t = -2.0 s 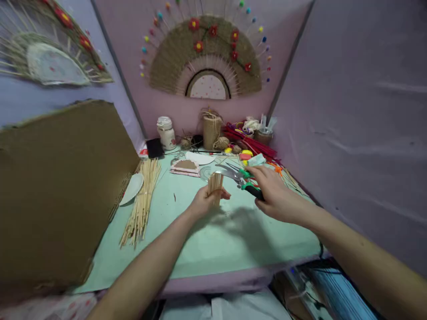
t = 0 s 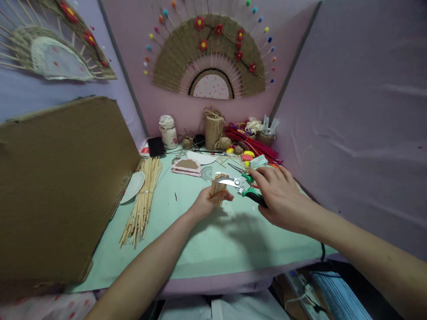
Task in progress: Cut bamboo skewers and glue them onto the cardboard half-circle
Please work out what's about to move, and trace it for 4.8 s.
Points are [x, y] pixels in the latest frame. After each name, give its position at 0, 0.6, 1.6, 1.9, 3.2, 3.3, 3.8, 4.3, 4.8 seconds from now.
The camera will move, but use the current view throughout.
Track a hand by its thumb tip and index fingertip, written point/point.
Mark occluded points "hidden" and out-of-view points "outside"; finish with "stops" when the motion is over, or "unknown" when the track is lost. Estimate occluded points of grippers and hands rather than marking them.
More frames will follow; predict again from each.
green and black pruning shears: [246, 188] [247, 186] [247, 186] [247, 186] [251, 186] [251, 187] [255, 171] [251, 183] [252, 185]
right hand: [263, 199]/[249, 172] [263, 200]/[248, 170] [263, 199]/[248, 170] [263, 200]/[248, 171] [272, 195]/[256, 185] [271, 196]/[256, 184] [269, 192]/[252, 166] [268, 201]/[248, 176] [268, 204]/[251, 176]

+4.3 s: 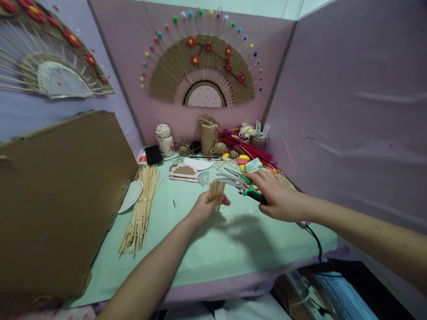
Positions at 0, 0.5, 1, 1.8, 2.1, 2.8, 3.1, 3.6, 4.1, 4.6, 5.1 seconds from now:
green and black pruning shears: [246, 186] [247, 188] [243, 187] [244, 186] [242, 189] [244, 188] [243, 188] [253, 174] [233, 199] [241, 217] [241, 217]
right hand: [263, 202]/[243, 179] [263, 205]/[246, 179] [256, 203]/[240, 179] [260, 200]/[247, 188] [258, 199]/[248, 191] [259, 201]/[240, 178] [258, 202]/[239, 179] [256, 189]/[245, 164] [230, 208]/[234, 192] [219, 189]/[217, 195] [219, 190]/[219, 196]

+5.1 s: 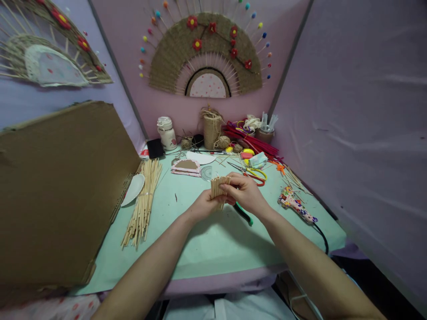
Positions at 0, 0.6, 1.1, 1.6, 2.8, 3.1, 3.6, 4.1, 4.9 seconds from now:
left hand: [230, 196]/[232, 200] [231, 197]/[232, 199] [230, 198]/[231, 198] [230, 199]/[231, 200] [231, 202]/[233, 204] [233, 202]/[233, 201] [231, 203]/[234, 207] [232, 206]/[237, 213] [229, 202]/[228, 206]
right hand: [221, 185]/[221, 192] [217, 188]/[216, 194] [218, 187]/[218, 192] [219, 188]/[220, 193] [218, 189]/[218, 195] [217, 193]/[213, 195] [216, 196]/[205, 191] [213, 201]/[203, 196] [218, 200]/[207, 183]

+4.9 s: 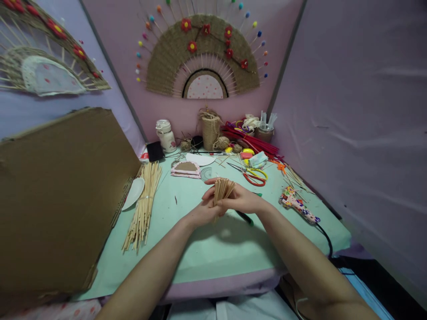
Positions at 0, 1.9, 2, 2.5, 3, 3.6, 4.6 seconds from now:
left hand: [229, 204]/[228, 208] [230, 202]/[230, 199] [229, 202]/[231, 203] [230, 201]/[232, 210] stops
right hand: [216, 203]/[206, 186] [213, 192]/[207, 195] [214, 193]/[207, 192] [218, 192]/[211, 194] [225, 189]/[224, 186] [224, 190]/[224, 190] [223, 190]/[229, 196]

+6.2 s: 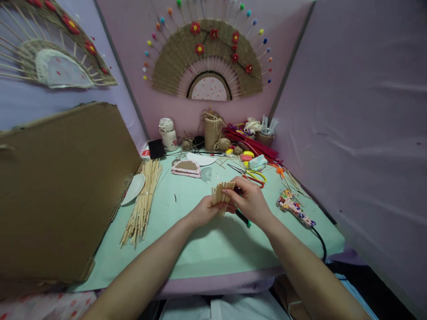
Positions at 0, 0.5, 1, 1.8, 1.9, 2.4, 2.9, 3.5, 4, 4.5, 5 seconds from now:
green and black pruning shears: [242, 216] [242, 216] [242, 216] [242, 216] [242, 216] [242, 216] [242, 216] [242, 216] [239, 203] [254, 192] [261, 197]
right hand: [225, 189]/[231, 196] [224, 189]/[229, 195] [224, 192]/[227, 196] [224, 194]/[224, 197] [225, 195]/[223, 197] [222, 197]/[222, 198] [220, 195]/[220, 199] [224, 191]/[224, 199] [236, 215]/[242, 185] [254, 206]/[252, 188] [281, 226]/[264, 191]

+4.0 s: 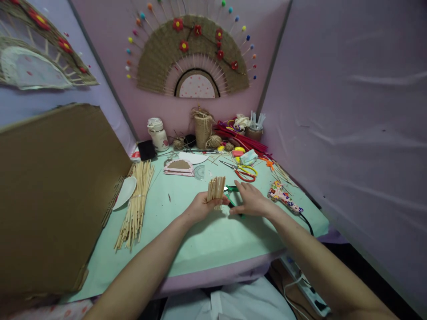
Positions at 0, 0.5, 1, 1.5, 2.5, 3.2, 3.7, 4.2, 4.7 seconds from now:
green and black pruning shears: [232, 197] [246, 185] [252, 189] [249, 190] [251, 191] [251, 192] [251, 192] [250, 193] [256, 176]
right hand: [230, 209]/[234, 180] [246, 199]/[244, 182] [271, 215]/[253, 183] [271, 217]/[253, 185] [273, 217]/[255, 187] [272, 213]/[262, 198] [271, 213]/[261, 196] [271, 208]/[260, 195] [269, 198]/[256, 171]

